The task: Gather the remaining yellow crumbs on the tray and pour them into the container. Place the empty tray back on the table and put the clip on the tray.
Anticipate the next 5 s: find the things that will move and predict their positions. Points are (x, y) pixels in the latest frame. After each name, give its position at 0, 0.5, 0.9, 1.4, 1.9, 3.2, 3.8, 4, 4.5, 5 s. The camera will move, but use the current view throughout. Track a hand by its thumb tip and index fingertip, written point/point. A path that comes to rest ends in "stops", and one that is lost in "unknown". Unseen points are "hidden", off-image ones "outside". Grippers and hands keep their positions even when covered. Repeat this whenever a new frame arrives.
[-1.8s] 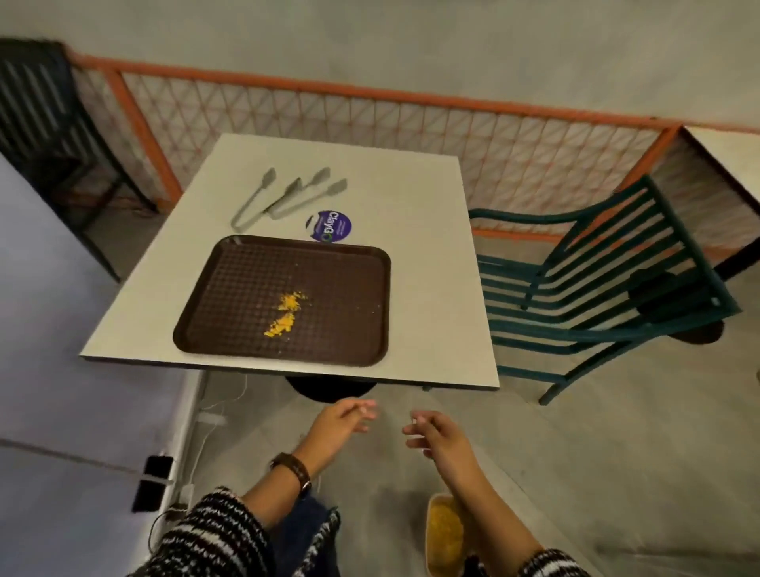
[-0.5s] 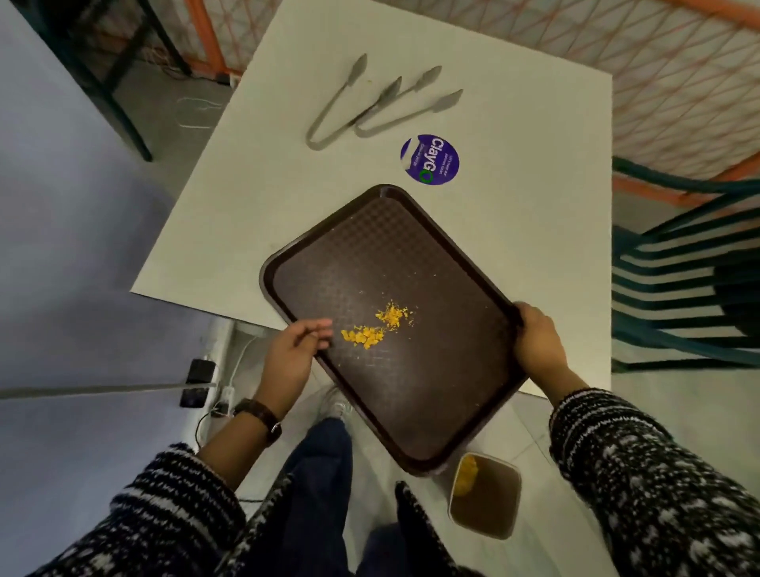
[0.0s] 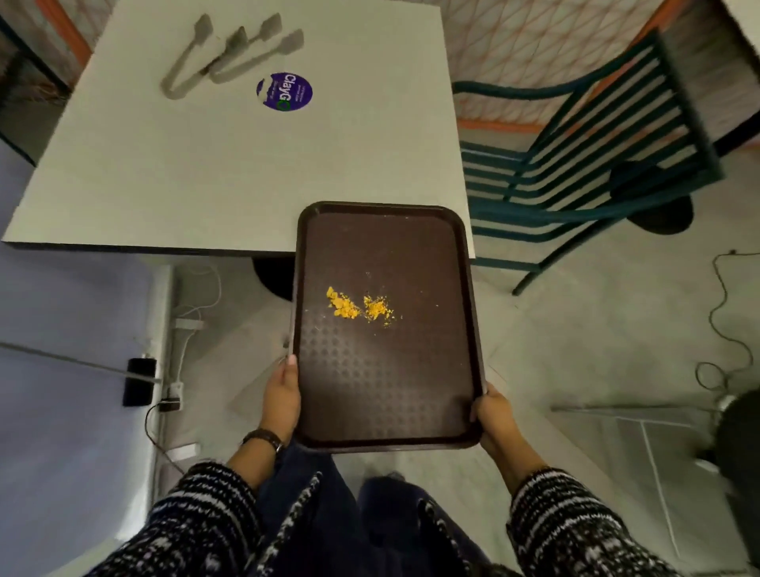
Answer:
brown plastic tray: (387, 324) (510, 465) (518, 517) (482, 494) (465, 452) (450, 447) (429, 520) (383, 534) (303, 406) (278, 321)
left hand: (295, 353)/(309, 360) (399, 466)/(402, 465) (380, 475)/(387, 473) (362, 470)/(372, 471) (353, 479)/(365, 476) (326, 480)/(341, 472) (263, 487)/(276, 470) (162, 522)/(220, 496) (251, 509)/(206, 439) (146, 368)/(152, 321)
right hand: (474, 419)/(454, 385) outside/(558, 573) outside outside/(530, 562) (501, 493)/(499, 478) (482, 464)/(486, 443) outside/(561, 544) outside/(537, 532) (347, 480)/(398, 429) (457, 356)/(437, 352)

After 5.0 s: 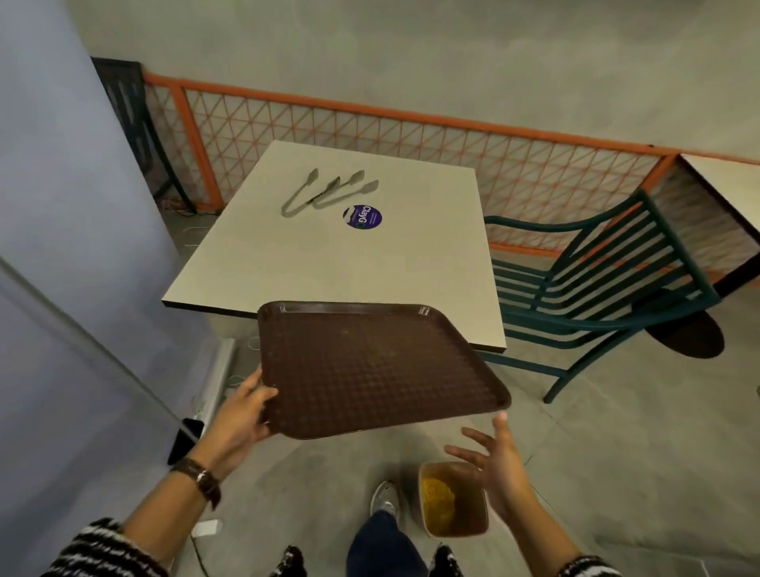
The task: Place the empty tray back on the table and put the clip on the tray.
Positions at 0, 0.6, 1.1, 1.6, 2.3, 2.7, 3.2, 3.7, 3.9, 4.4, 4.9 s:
brown plastic tray: (370, 365) (378, 322) (381, 281) (396, 258) (405, 240) (403, 231) stops
metal tongs: (342, 193) (342, 193) (342, 193) (342, 193) (342, 193) (342, 193) (343, 192) (340, 179) (344, 176) (393, 211) (420, 245)
metal tongs: (306, 195) (306, 195) (306, 195) (306, 195) (306, 195) (306, 195) (306, 195) (306, 195) (309, 192) (310, 198) (335, 205)
left hand: (277, 389)/(285, 357) (280, 333)/(286, 319) (299, 281)/(307, 272) (323, 250)/(330, 243) (337, 230)/(344, 226) (321, 219)/(326, 215) (286, 217)/(291, 210) (275, 215)/(279, 208) (294, 210)/(289, 204) (307, 213)/(292, 207) (336, 219)/(319, 214)
right hand: (497, 411)/(480, 412) (483, 352)/(477, 348) (465, 320)/(471, 313) (472, 291)/(476, 286) (474, 270)/(481, 267) (437, 221)/(438, 223) (316, 199)/(320, 200) (315, 183)/(319, 184) (330, 178)/(339, 179) (391, 228)/(399, 225) (429, 259)/(434, 261)

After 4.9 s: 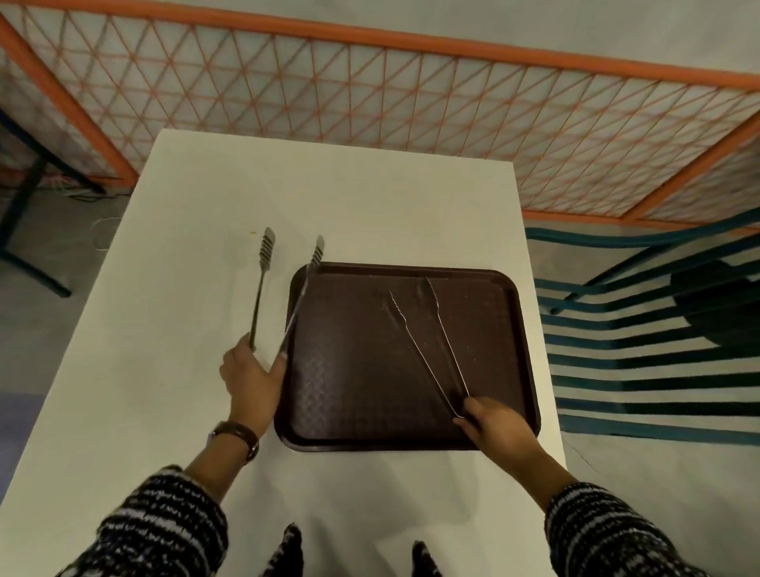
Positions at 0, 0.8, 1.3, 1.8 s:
metal tongs: (433, 350) (456, 342) stops
metal tongs: (279, 305) (339, 353) (350, 354) (354, 347)
left hand: (283, 354)/(250, 337) (344, 420)/(311, 394) (364, 413)/(326, 396) (375, 402)/(335, 391)
right hand: (455, 417)/(462, 407) (443, 387)/(475, 364) stops

